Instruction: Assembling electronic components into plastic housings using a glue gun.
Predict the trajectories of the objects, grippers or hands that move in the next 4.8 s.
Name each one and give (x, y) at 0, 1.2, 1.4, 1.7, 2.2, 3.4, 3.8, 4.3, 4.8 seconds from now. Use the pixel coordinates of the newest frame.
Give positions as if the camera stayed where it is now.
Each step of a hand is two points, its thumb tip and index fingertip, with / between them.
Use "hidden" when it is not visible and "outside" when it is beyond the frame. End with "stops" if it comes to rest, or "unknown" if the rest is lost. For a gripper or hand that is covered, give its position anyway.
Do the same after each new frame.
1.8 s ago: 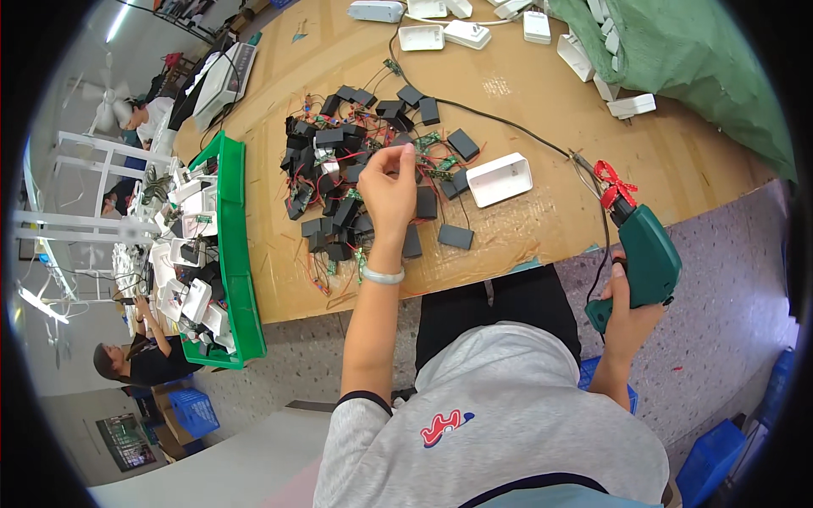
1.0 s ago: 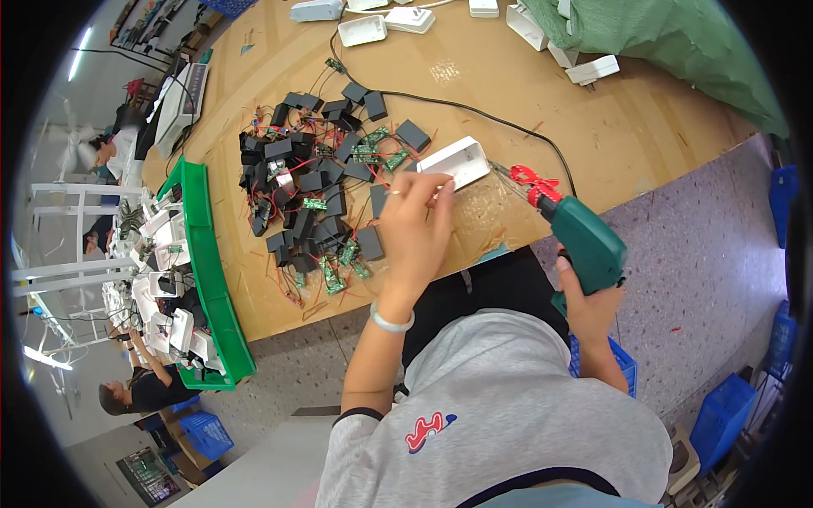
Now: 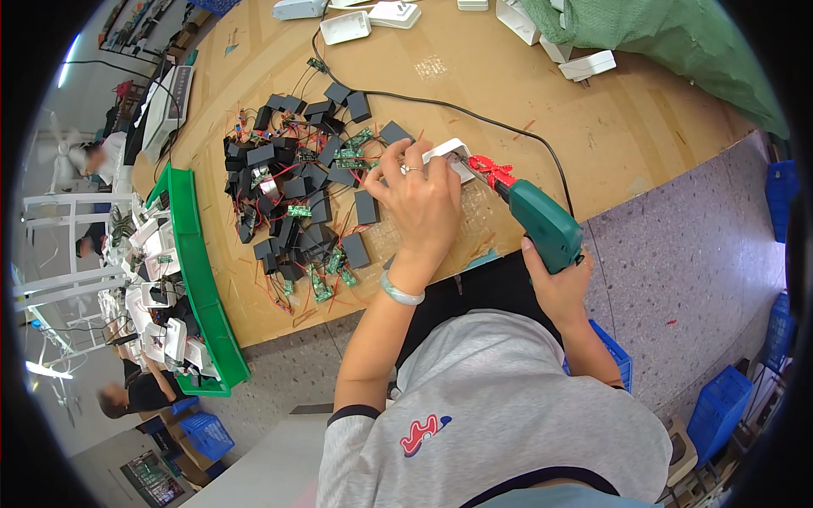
green soldering gun with red ribbon: (541, 218) (537, 217) (538, 218) (545, 222) (538, 217) (538, 217) (555, 224) (576, 233) (580, 240)
right hand: (527, 240)/(535, 229) (524, 241)/(532, 226) (524, 239)/(533, 225) (529, 245)/(537, 229) (526, 242)/(533, 228) (525, 241)/(534, 227) (537, 247)/(544, 234) (552, 256)/(558, 239) (555, 263)/(561, 245)

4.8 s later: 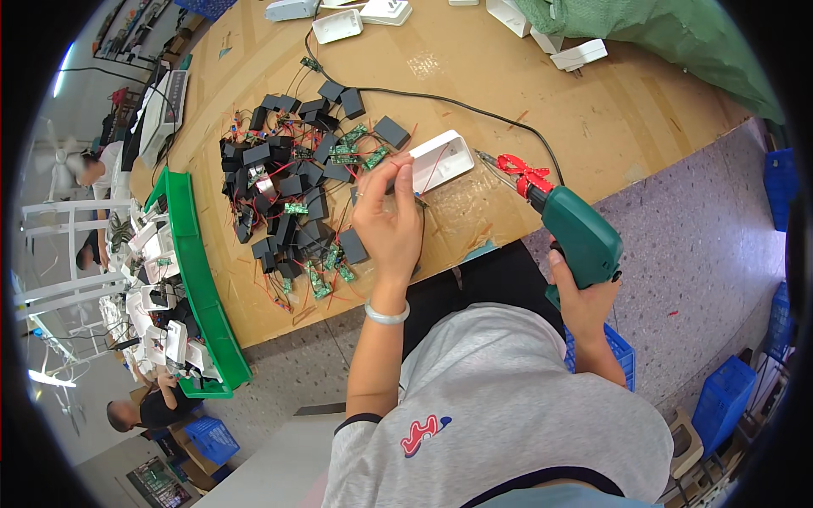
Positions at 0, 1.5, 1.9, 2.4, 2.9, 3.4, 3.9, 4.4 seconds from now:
green soldering gun with red ribbon: (578, 229) (539, 215) (538, 217) (539, 220) (557, 223) (582, 221) (590, 203) (596, 203)
white plastic housing: (438, 161) (443, 156) (443, 156) (444, 157) (445, 157) (427, 150) (140, 274) (142, 237)
black battery wired to a circuit board: hidden (388, 257) (388, 257) (389, 257) (388, 258) (403, 271) (217, 277) hidden
left hand: (411, 169)/(411, 164) (443, 167)/(439, 162) (443, 165)/(440, 162) (441, 166)/(438, 163) (443, 167)/(437, 161) (423, 162)/(418, 158) (139, 269)/(137, 266) (146, 219)/(133, 222)
right hand: (554, 253)/(559, 234) (525, 240)/(533, 224) (525, 239)/(534, 225) (525, 241)/(535, 227) (538, 246)/(543, 230) (557, 249)/(562, 231) (571, 231)/(572, 213) (573, 228)/(574, 216)

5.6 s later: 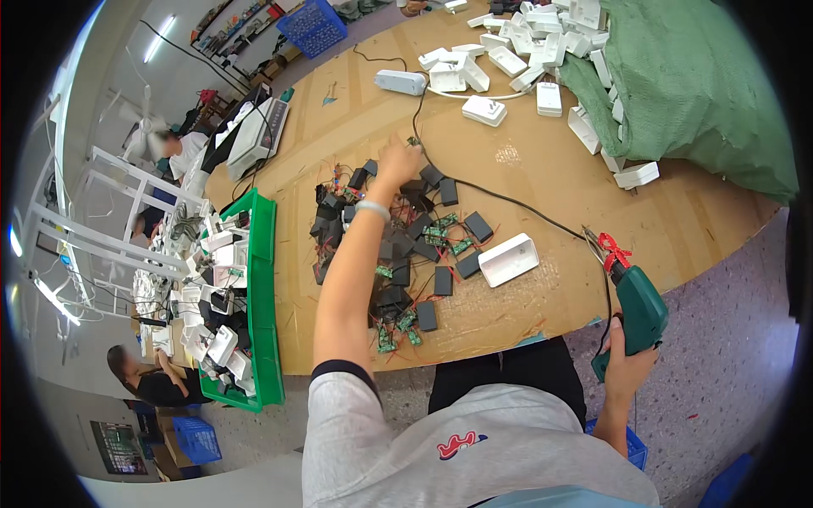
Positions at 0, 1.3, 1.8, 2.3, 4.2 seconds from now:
green soldering gun with red ribbon: (638, 301) (633, 323) (605, 315) (591, 301) (590, 297)
black battery wired to a circuit board: hidden (439, 317) (447, 292) (449, 301) (450, 300)
left hand: (422, 145)/(405, 139) (458, 235)/(459, 234) (516, 267)/(512, 264) (516, 256)/(514, 250) (515, 254)/(512, 247)
right hand: (619, 321)/(621, 313) (609, 341)/(615, 328) (586, 334)/(591, 323) (577, 319)/(581, 309) (576, 319)/(583, 307)

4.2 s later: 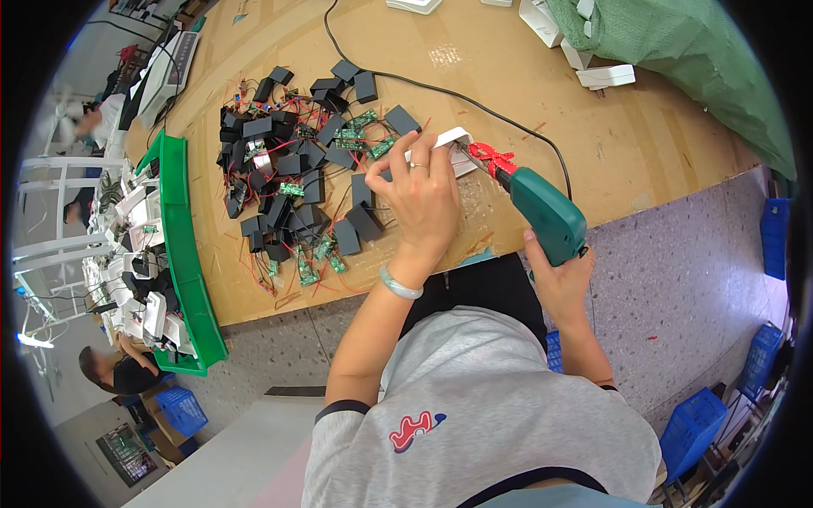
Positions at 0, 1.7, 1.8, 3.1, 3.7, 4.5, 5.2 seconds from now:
green soldering gun with red ribbon: (544, 210) (584, 232) (584, 232) (543, 216) (542, 217) (556, 222) (609, 240)
left hand: (444, 158)/(440, 149) (457, 169)/(453, 164) (457, 170)/(453, 164) (446, 164)/(442, 160) unknown
right hand: (528, 235)/(535, 221) (557, 258)/(565, 238) (557, 258)/(565, 238) (528, 241)/(537, 227) (530, 239)/(537, 225) (536, 247)/(545, 231) (571, 263)/(581, 241)

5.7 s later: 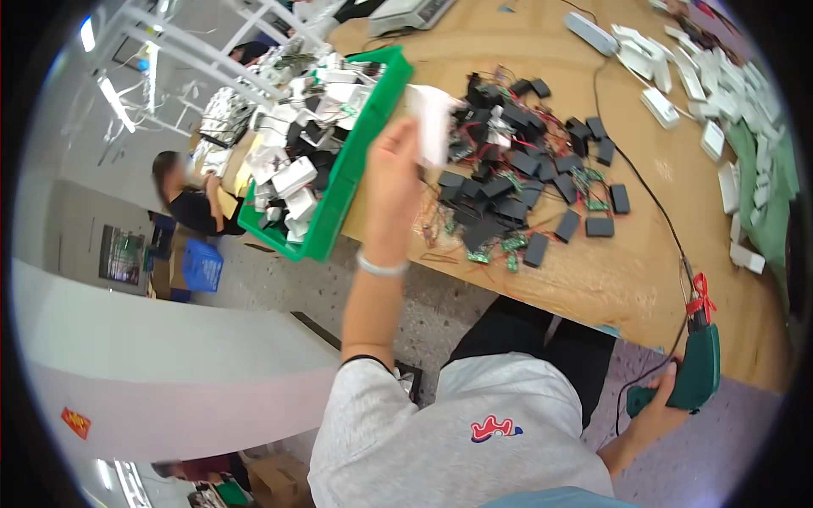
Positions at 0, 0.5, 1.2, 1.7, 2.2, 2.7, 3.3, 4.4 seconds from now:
green soldering gun with red ribbon: (699, 359) (700, 371) (711, 442) (713, 394) (703, 388) (700, 392) (671, 364) (667, 364)
white plastic housing: (747, 259) (747, 259) (723, 253) (629, 258) (631, 262) (632, 253) (646, 244) (644, 240)
black battery wired to a circuit board: (568, 226) (568, 226) (568, 226) (570, 227) (573, 227) (568, 218) (577, 206) (579, 199)
left hand: (417, 124)/(426, 117) (319, 74)/(293, 69) (700, 277)/(713, 271) (590, 259)/(606, 254) (570, 207)/(579, 205) (617, 272)/(627, 265) (634, 249)/(632, 244) (618, 252)/(615, 250)
right hand: (673, 368)/(682, 356) (677, 370)/(683, 363) (698, 427)/(704, 420) (692, 386)/(699, 377) (677, 384)/(683, 373) (674, 386)/(683, 376) (649, 367)/(659, 359) (643, 365)/(650, 361)

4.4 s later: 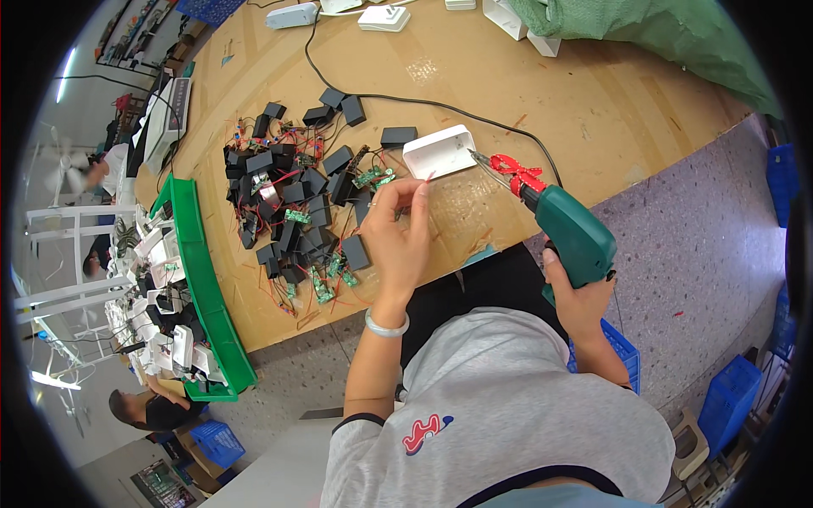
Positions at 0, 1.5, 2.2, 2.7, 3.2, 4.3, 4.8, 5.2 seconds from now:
green soldering gun with red ribbon: (573, 229) (539, 208) (536, 208) (534, 207) (552, 220) (534, 208) (539, 212) (543, 214)
white plastic housing: (440, 152) (451, 146) stops
left hand: (422, 188)/(420, 188) (448, 153)/(444, 147) stops
right hand: (545, 252)/(552, 241) (524, 231)/(533, 219) (522, 231)/(531, 221) (520, 231)/(532, 220) (532, 243)/(543, 228) (520, 230)/(528, 218) unknown

